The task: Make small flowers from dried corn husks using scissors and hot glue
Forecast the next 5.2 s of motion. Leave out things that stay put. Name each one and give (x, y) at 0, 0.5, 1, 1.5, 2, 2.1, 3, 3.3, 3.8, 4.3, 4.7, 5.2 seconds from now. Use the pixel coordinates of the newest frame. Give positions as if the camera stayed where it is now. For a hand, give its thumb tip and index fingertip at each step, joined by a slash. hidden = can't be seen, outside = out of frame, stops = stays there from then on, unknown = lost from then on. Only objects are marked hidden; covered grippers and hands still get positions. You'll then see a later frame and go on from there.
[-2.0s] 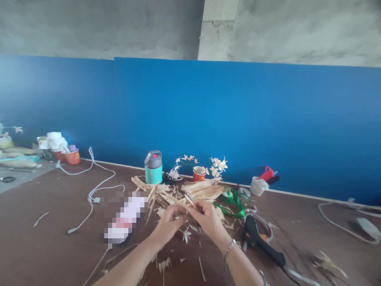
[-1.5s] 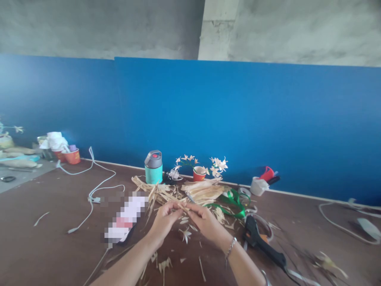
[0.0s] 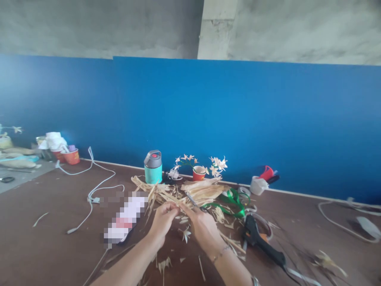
small corn husk petal: hidden hidden hidden hidden hidden hidden (186, 210) (187, 208) (187, 204) (182, 207) stops
left hand: (180, 209)/(179, 215) (181, 207)/(180, 211) (180, 208)/(178, 215) (178, 207)/(178, 214) (173, 214)/(176, 219) (172, 215)/(175, 219) (187, 215)/(186, 218) (187, 214)/(186, 216) (185, 208)/(187, 213) (181, 210)/(182, 217) (180, 207)/(182, 215) (181, 207)/(182, 214)
right hand: (197, 220)/(180, 203) (187, 212)/(182, 201) (188, 215)/(178, 206) (204, 211)/(194, 196) (198, 226)/(197, 227) (197, 227)/(196, 229) (188, 212)/(189, 212) (190, 209)/(191, 211) (191, 201)/(188, 206) (186, 211)/(178, 207) (193, 223)/(178, 203) (188, 212)/(184, 200)

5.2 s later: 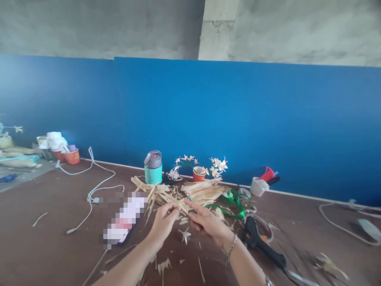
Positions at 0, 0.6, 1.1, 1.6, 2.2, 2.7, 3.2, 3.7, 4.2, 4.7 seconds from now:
left hand: (181, 208)/(181, 215) (180, 209)/(181, 217) (171, 217)/(174, 220) (182, 211)/(185, 208) (188, 214)/(189, 218) (183, 208)/(183, 212) (180, 209)/(178, 217) (180, 207)/(180, 212) (177, 208)/(177, 215) (169, 215)/(172, 215)
right hand: (187, 213)/(184, 201) (199, 215)/(189, 199) (189, 222)/(188, 224) (189, 210)/(187, 214) (190, 207)/(190, 214) (188, 209)/(182, 202) (192, 222)/(177, 204) (189, 211)/(185, 198) (200, 208)/(192, 199) (193, 218)/(190, 220)

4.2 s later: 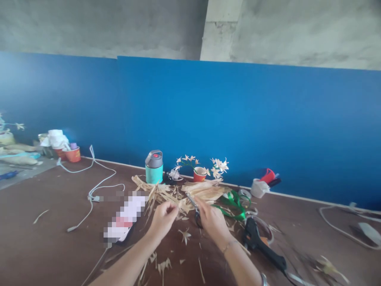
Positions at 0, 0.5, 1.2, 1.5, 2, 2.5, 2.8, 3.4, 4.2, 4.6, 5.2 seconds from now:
small corn husk petal: hidden hidden hidden hidden (186, 213) (186, 208) (187, 209) (183, 205) (181, 204) (183, 205) (184, 208)
left hand: (178, 208)/(178, 215) (170, 215)/(173, 215) (172, 215)/(176, 213) (174, 214)/(179, 213) (181, 214)/(185, 216) (181, 208)/(183, 213) (183, 212)/(184, 216) (182, 207)/(182, 213) (180, 206)/(178, 215) (182, 208)/(181, 216) (184, 212)/(183, 219)
right hand: (201, 208)/(193, 199) (193, 218)/(191, 220) (193, 218)/(191, 220) (193, 216)/(192, 219) (190, 213)/(193, 221) (191, 210)/(190, 207) (191, 209)/(192, 215) (188, 210)/(180, 203) (200, 207)/(192, 198) (187, 211)/(182, 206) (193, 213)/(185, 203)

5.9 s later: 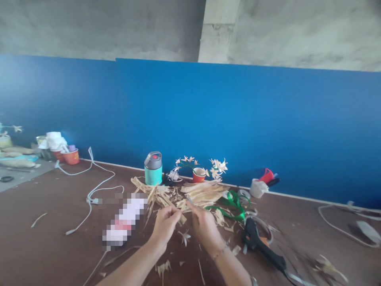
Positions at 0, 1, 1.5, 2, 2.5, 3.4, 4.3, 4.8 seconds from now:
small corn husk petal: (183, 207) (172, 201) hidden hidden hidden hidden hidden hidden
left hand: (181, 211)/(180, 219) (169, 203)/(168, 209) (169, 217)/(175, 218) (168, 218)/(174, 221) (170, 215)/(174, 213) (167, 197)/(165, 207) (151, 207)/(153, 205) (154, 198)/(158, 191)

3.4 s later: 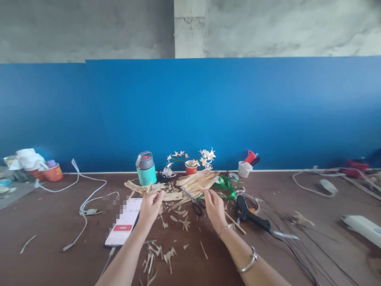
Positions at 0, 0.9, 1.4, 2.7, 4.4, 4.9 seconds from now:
pointed corn husk piece: hidden (150, 191) (147, 186) (151, 187) (170, 190) (145, 184)
thin corn husk strip: hidden hidden hidden hidden (174, 188) (202, 181)
left hand: (163, 193)/(163, 203) (149, 206)/(151, 203) (151, 197)/(154, 189) (158, 194)/(159, 188) (176, 199)/(176, 204) (156, 190)/(156, 194)
right hand: (205, 192)/(200, 192) (205, 193)/(201, 192) (203, 194)/(199, 194) (200, 197)/(194, 197) (179, 201)/(176, 203) (202, 182)/(201, 186)

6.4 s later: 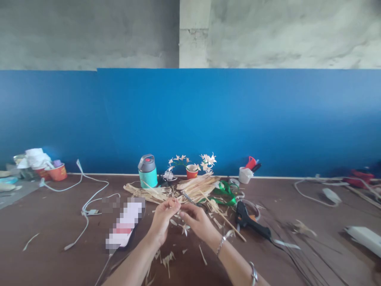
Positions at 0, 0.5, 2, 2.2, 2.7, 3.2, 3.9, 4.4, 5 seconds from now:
thin corn husk strip: (178, 203) (179, 204) (174, 198) (180, 208) (181, 208) (180, 207) (179, 211) (183, 207) (185, 206)
left hand: (180, 204)/(177, 214) (184, 206)/(181, 214) (183, 208)/(184, 212) (184, 207)/(180, 218) (180, 204)/(177, 214) (177, 202)/(178, 204) (181, 220)/(176, 222) (183, 215)/(181, 219) (181, 209)/(186, 205)
right hand: (181, 213)/(178, 210) (178, 215)/(178, 214) (180, 213)/(182, 219) (179, 214)/(182, 220) (184, 215)/(184, 219) (186, 212)/(184, 216) (184, 221)/(179, 223) (188, 216)/(183, 218) (186, 208)/(188, 214)

